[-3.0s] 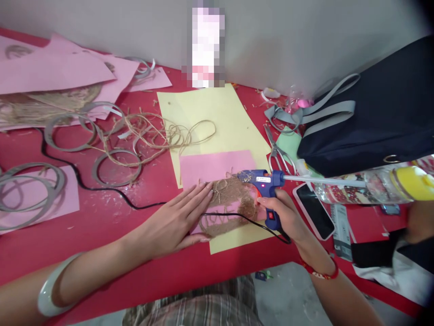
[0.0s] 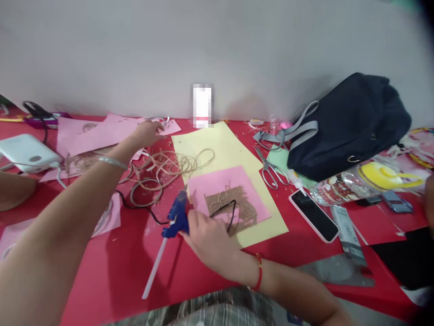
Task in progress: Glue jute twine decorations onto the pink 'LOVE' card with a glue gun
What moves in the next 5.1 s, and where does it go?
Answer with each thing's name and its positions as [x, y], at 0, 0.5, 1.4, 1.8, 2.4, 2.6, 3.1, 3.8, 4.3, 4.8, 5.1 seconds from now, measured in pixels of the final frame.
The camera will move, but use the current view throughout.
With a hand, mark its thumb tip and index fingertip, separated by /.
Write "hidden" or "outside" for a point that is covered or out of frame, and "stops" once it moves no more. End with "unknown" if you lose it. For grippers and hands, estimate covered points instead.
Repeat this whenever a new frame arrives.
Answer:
blue hot glue gun: [178, 216] [158, 219] stops
left hand: [169, 133]/[161, 130] [186, 139]/[181, 141] [214, 217]/[208, 222] [231, 206]/[225, 191] [236, 204]/[230, 192] [235, 204]/[231, 190] [234, 201]/[230, 189] [233, 203]/[232, 192] [237, 205]/[235, 187] [236, 206]/[234, 190] [237, 209]/[234, 191]
right hand: [182, 232]/[190, 224] [198, 183]/[203, 184] [231, 180]/[238, 184] [230, 178]/[238, 184] [233, 180]/[235, 183] [233, 179]/[235, 182] [233, 181]/[235, 183] [235, 180]/[235, 188] stops

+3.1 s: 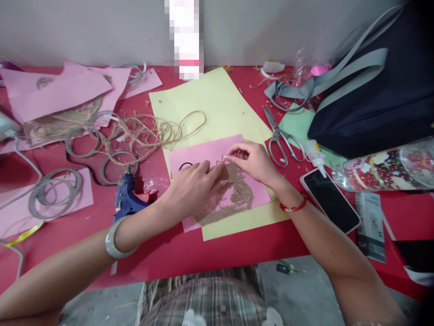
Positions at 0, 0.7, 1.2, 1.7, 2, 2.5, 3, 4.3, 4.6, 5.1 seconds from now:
left hand: [224, 182]/[221, 165] [222, 185]/[222, 170] [227, 186]/[228, 164] [225, 189]/[226, 168] [226, 192]/[226, 169] [226, 191]/[226, 167] [225, 189]/[224, 168] [210, 156]/[210, 152] [214, 155]/[212, 153] [202, 127]/[197, 128]
right hand: [224, 156]/[228, 158] [225, 156]/[228, 166] [226, 152]/[228, 163] [228, 154]/[230, 166] [227, 153]/[227, 164] [226, 155]/[232, 168] [227, 154]/[227, 164] [249, 130]/[242, 141] [238, 140]/[236, 149] [233, 144]/[233, 151]

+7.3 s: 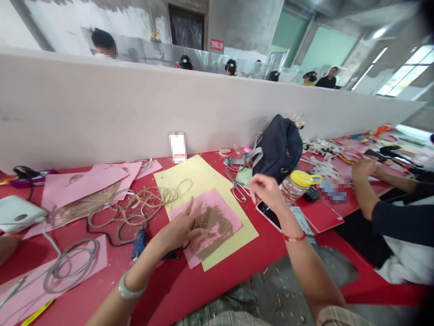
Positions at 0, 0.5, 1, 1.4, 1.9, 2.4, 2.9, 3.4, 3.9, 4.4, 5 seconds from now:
right hand: [246, 181]/[252, 189] [252, 225]/[254, 232] [196, 180]/[195, 186] [198, 171]/[200, 182] [197, 170]/[203, 181] [239, 146]/[233, 161] [195, 178]/[194, 176] [175, 196]/[191, 202] [187, 190]/[190, 203] [205, 177]/[200, 195] [204, 176]/[216, 193]

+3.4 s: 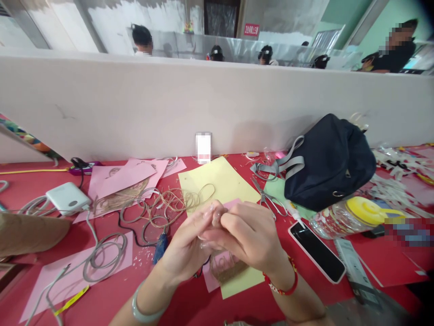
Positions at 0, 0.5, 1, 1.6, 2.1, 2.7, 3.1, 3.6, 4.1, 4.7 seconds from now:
left hand: [214, 210]/[214, 229] [221, 212]/[214, 222] [226, 245]/[241, 218] [191, 213]/[249, 231] [201, 224]/[243, 231] [207, 238]/[228, 232] [209, 256]/[224, 232] [215, 277]/[237, 231] [183, 254]/[232, 206] [176, 212]/[230, 200]
right hand: [204, 230]/[222, 237] [218, 220]/[220, 235] [245, 211]/[235, 232] [243, 209]/[256, 233] [237, 230]/[247, 241] [226, 217]/[232, 232] [222, 212]/[229, 230] [229, 215]/[236, 235] [223, 199]/[231, 219] [234, 194]/[231, 204]

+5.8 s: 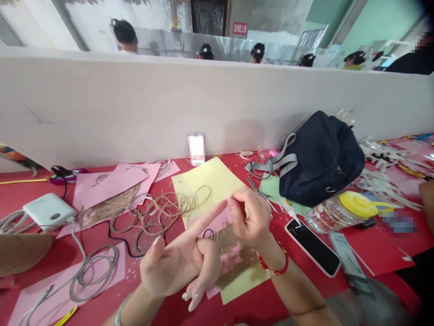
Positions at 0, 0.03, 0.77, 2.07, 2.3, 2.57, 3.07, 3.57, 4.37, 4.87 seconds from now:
left hand: [164, 233]/[227, 205] [164, 234]/[227, 206] [168, 225]/[227, 205] [224, 254]/[221, 223] [252, 294]/[251, 240] outside/[266, 244] unknown
right hand: [228, 201]/[228, 209] [228, 200]/[228, 209] [243, 182]/[242, 205] unknown

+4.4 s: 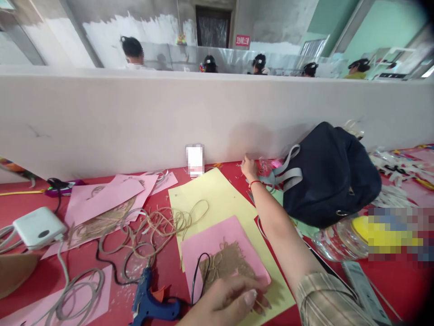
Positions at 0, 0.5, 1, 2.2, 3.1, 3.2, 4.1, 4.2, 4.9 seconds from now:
small bottle with yellow cap: [249, 164] [250, 162] [248, 155] [252, 157] [248, 173] stops
white glue bottle with nozzle: [296, 226] [296, 226] hidden hidden hidden hidden [265, 198] [263, 195] [256, 180]
left hand: [257, 293]/[270, 298] [256, 278]/[262, 281] [253, 278]/[259, 280] [254, 296]/[260, 296] [218, 269]/[225, 263] [208, 265]/[214, 257] [201, 271]/[209, 258] [199, 267]/[207, 256] [190, 242]/[198, 234]
right hand: [244, 160]/[246, 156] [247, 163]/[247, 162] [246, 158]/[246, 156] [249, 159]/[247, 159] [250, 175]/[251, 164] [255, 177]/[253, 169] [265, 194]/[255, 191] [263, 187]/[253, 188] [255, 172]/[253, 174]

